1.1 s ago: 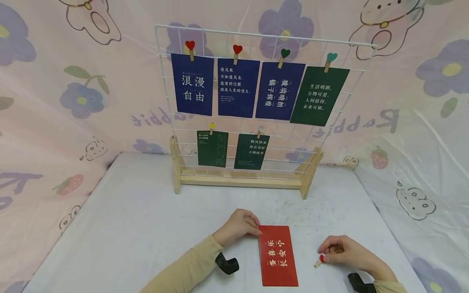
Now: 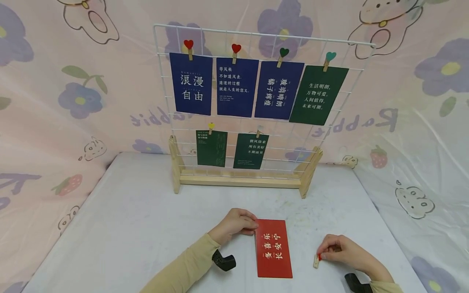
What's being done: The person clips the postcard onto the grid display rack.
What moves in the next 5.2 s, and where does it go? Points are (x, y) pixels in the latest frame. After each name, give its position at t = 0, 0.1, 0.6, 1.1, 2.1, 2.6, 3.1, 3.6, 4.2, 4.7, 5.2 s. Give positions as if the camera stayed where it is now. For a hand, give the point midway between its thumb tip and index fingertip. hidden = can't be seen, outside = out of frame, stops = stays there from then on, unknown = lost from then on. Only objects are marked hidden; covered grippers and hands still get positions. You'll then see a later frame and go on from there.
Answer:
red postcard with white text: (273, 248) (273, 248) (273, 248) (273, 248) (272, 226) (269, 210) (271, 194) (273, 186) (276, 175) (277, 166) (279, 158)
wooden clip with red heart: (317, 260) (317, 259) (317, 250) (313, 245) (310, 229) (309, 211) (306, 202) (301, 192) (294, 173) (290, 156) (294, 145)
left hand: (260, 225) (260, 225) (259, 225) (259, 224) (257, 204) (255, 190) (258, 178) (262, 171) (267, 162) (270, 152) (274, 144)
right hand: (324, 257) (324, 257) (326, 251) (319, 243) (315, 228) (314, 209) (311, 201) (304, 190) (298, 171) (296, 155) (300, 142)

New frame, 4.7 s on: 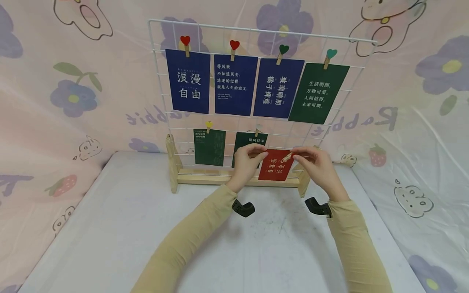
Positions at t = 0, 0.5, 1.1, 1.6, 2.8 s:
red postcard with white text: (276, 165) (278, 157) (279, 153) stops
wooden clip with red heart: (289, 155) (293, 144) (298, 138) (297, 136) (293, 134)
left hand: (269, 151) (273, 143) (274, 139) stops
right hand: (296, 154) (300, 142) (306, 135) (305, 132) (300, 129)

